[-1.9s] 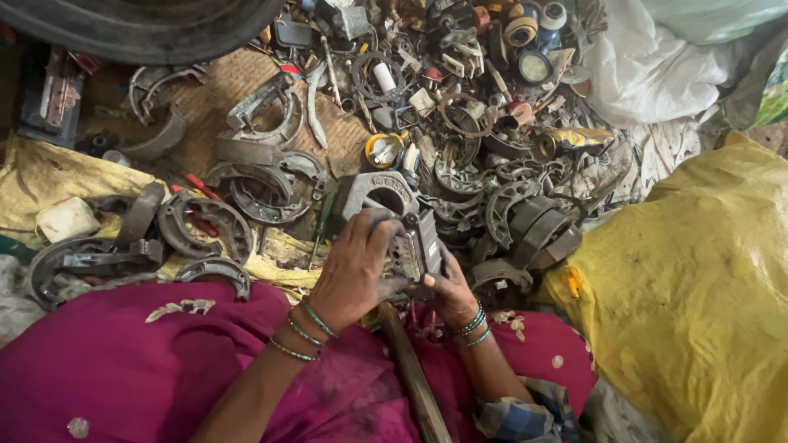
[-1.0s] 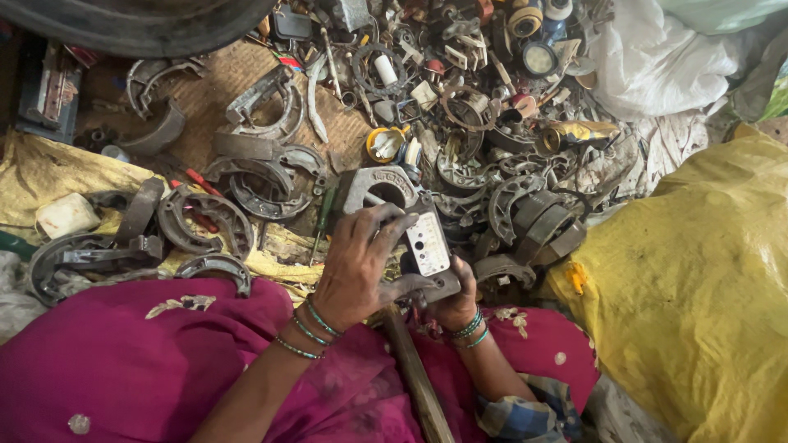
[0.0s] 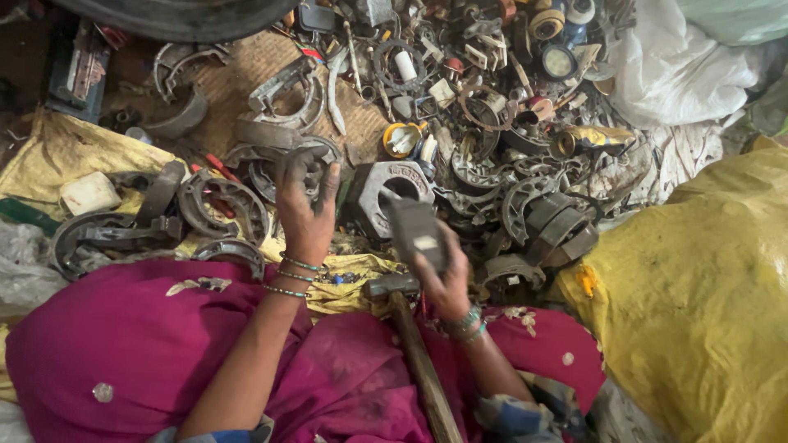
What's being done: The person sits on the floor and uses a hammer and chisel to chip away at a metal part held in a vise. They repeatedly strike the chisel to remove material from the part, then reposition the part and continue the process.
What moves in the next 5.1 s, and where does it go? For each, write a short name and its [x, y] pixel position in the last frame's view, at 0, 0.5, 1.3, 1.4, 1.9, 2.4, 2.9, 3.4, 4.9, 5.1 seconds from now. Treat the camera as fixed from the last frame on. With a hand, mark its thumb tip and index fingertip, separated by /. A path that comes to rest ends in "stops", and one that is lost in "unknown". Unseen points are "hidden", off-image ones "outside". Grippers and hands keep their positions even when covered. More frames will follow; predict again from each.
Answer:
dark finned metal part with white face: [416, 236] [406, 226] [377, 225] [380, 235] [387, 236] [385, 237] [381, 232] [377, 237] [405, 235] [403, 228]
wooden-handled hammer: [416, 351] [416, 351] [424, 378] [421, 376] [435, 364] [524, 319] [497, 320] [422, 324] [445, 314] [450, 315]
left hand: [336, 166]/[325, 156] [338, 167]/[325, 158] [374, 240]/[361, 207] [370, 250]/[367, 214] [365, 254]/[361, 222] [358, 246]/[363, 224] [366, 252]/[356, 227] [351, 249]/[358, 226] [380, 246]/[384, 223] [383, 242]/[379, 219]
right hand: [417, 254]/[432, 218] [410, 240]/[424, 216] [400, 326]/[415, 303] [403, 330]/[421, 300] [426, 316]/[415, 323] [492, 320]/[550, 270] [470, 307]/[512, 265] [407, 295]/[436, 252] [427, 303]/[452, 268] [435, 316]/[467, 270]

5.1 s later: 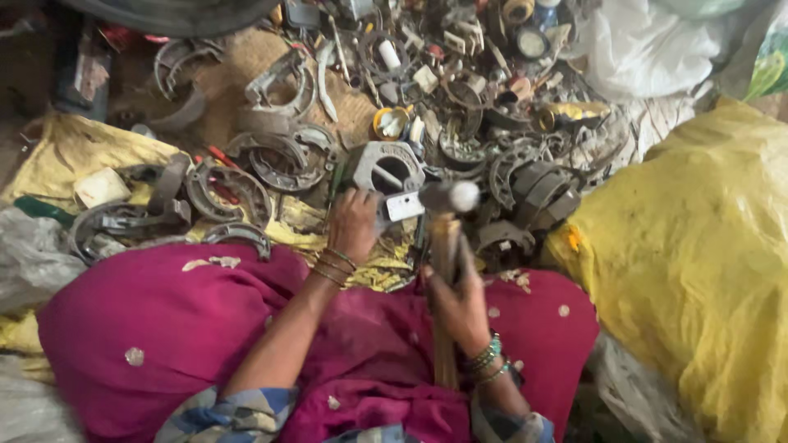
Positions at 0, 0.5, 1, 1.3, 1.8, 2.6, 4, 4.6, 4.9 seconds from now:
dark finned metal part with white face: [400, 208] [394, 205] [392, 195] [402, 195] [406, 219] [296, 182] [284, 180] stops
wooden-handled hammer: [446, 268] [430, 273] [403, 330] stops
left hand: [382, 222]/[378, 201] [365, 224]/[369, 207] [389, 216]/[365, 185] [397, 215]/[376, 185] [397, 207]/[391, 184] [259, 151]/[273, 142] [238, 150]/[257, 138] [235, 151]/[248, 137] [229, 152]/[237, 140]
right hand: [434, 281]/[460, 238] [412, 283]/[424, 260] [387, 307]/[388, 305] [406, 255]/[409, 250] [415, 225]/[410, 212] [416, 248]/[420, 212] [387, 232]/[383, 211] [381, 257]/[377, 235] [330, 226]/[327, 215]

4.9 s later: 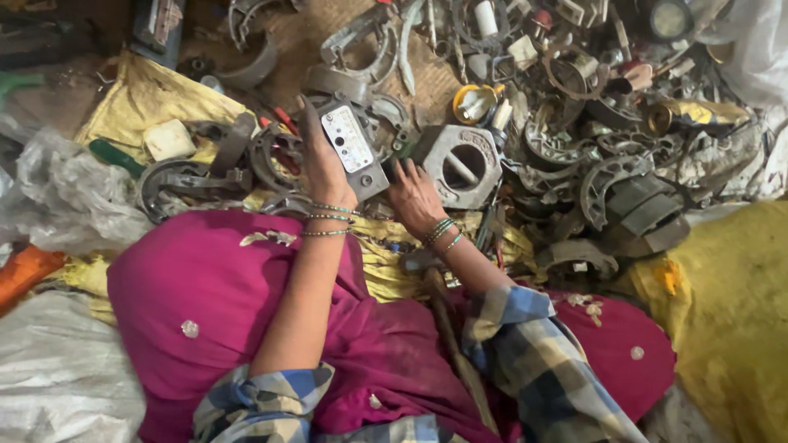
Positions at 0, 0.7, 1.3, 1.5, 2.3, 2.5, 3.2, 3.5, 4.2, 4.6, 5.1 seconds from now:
dark finned metal part with white face: [348, 145] [377, 165] [389, 169] [405, 184] [423, 189] [421, 191] [420, 201] stops
thin green-handled screwdriver: [396, 160] [373, 235] [437, 219] [467, 211] [468, 216] [466, 217] [460, 231] [460, 231] [461, 229] [458, 236] [460, 226]
left hand: [301, 111]/[311, 95] [354, 117]/[360, 105] [382, 118]/[393, 132] [411, 136]/[407, 153] [442, 157]/[429, 157] [442, 165]/[425, 166] [442, 186]/[417, 181] [441, 184]/[420, 182] [436, 181]/[416, 182] [442, 188]/[419, 175] [436, 183]/[415, 180]
right hand: [394, 199]/[392, 186] [425, 264]/[404, 230] [431, 251]/[406, 225] [469, 228]/[470, 203] [467, 230]/[460, 207] [464, 230]/[463, 206] [460, 239]/[452, 223] [461, 243]/[457, 222] [466, 252]/[455, 213] [461, 237]/[457, 235] [463, 244]/[464, 218]

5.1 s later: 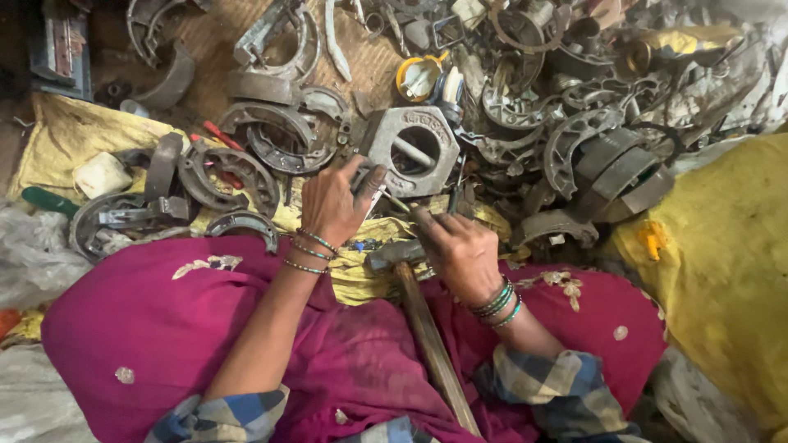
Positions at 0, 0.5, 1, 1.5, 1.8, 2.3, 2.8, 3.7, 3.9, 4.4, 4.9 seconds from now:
thin green-handled screwdriver: [416, 217] [421, 227] [418, 222] [426, 212] [419, 226] [409, 248] [404, 248] [395, 248] [397, 245] [401, 247] [408, 234]
left hand: [385, 172]/[367, 170] [394, 178]/[373, 165] [392, 172]/[371, 165] [383, 165]/[370, 169] [344, 144]/[358, 156] [345, 139]/[356, 168] [356, 145]/[359, 154] [374, 157]/[364, 160] [372, 156]/[363, 155] [390, 168]/[374, 154] [349, 140]/[354, 153]
right hand: [425, 234]/[419, 207] [416, 231]/[419, 233] [417, 248]/[423, 208] [426, 219]/[432, 204] [427, 249]/[424, 218] [409, 262]/[407, 234] [405, 260]/[403, 239] [411, 274]/[394, 233] [399, 260]/[399, 230] [397, 253]/[397, 239] [405, 247]/[405, 224]

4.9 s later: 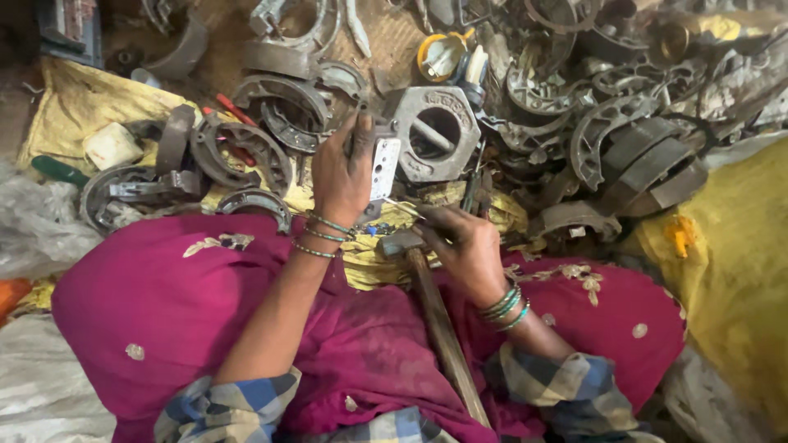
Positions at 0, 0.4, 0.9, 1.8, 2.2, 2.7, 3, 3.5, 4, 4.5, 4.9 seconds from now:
thin green-handled screwdriver: [425, 219] [430, 225] [448, 249] [463, 234] [426, 222] [427, 219] [428, 218] [426, 217] [426, 216] stops
left hand: [370, 118]/[372, 132] [354, 109]/[369, 139] [356, 112]/[380, 135] [368, 115]/[373, 148] [373, 125]/[371, 134] [368, 126]/[372, 132] [360, 129]/[373, 130] [360, 129]/[376, 131] [364, 128]/[377, 131] [367, 127]/[376, 131] [372, 122]/[374, 125]
right hand: [421, 233]/[422, 209] [427, 241]/[426, 185] [451, 246]/[427, 186] [469, 208]/[443, 203] [436, 228]/[424, 211] [428, 233]/[427, 208] [431, 232]/[429, 206] [427, 230]/[424, 203] [426, 229]/[424, 202] [419, 223]/[421, 209] [416, 219]/[421, 205]

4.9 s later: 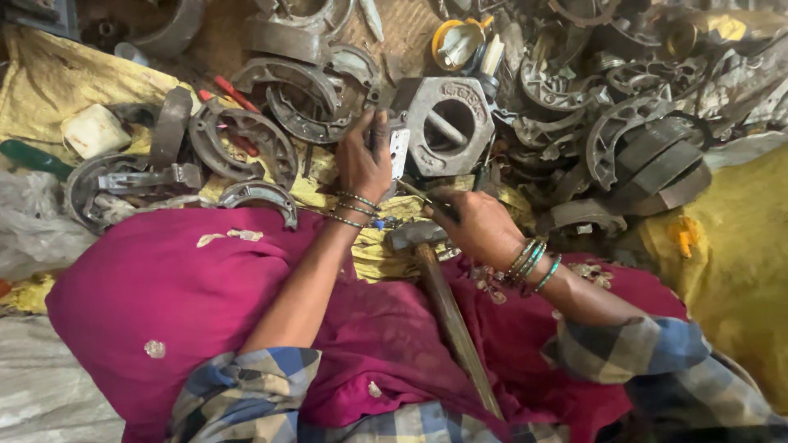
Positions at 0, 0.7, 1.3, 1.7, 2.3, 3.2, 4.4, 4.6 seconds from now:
dark finned metal part with white face: [395, 155] [399, 147] [396, 145] [391, 149] [382, 135] [390, 107] [372, 113] [372, 113]
thin green-handled screwdriver: [433, 203] [433, 193] [440, 193] [448, 185] [431, 191] hidden hidden hidden
screwdriver with thick dark green handle: [34, 158] [34, 158] [34, 158] [34, 158] [34, 158] [34, 158] outside outside
left hand: [385, 112]/[383, 116] [386, 109]/[385, 112] [391, 101]/[385, 107] [406, 105]/[395, 95] [390, 105]/[368, 133] [415, 107]/[375, 67] outside outside
right hand: [428, 211]/[431, 197] [456, 218]/[439, 180] [451, 195]/[453, 186] [455, 194]/[458, 172] [438, 202]/[439, 176] [432, 169]/[426, 150] stops

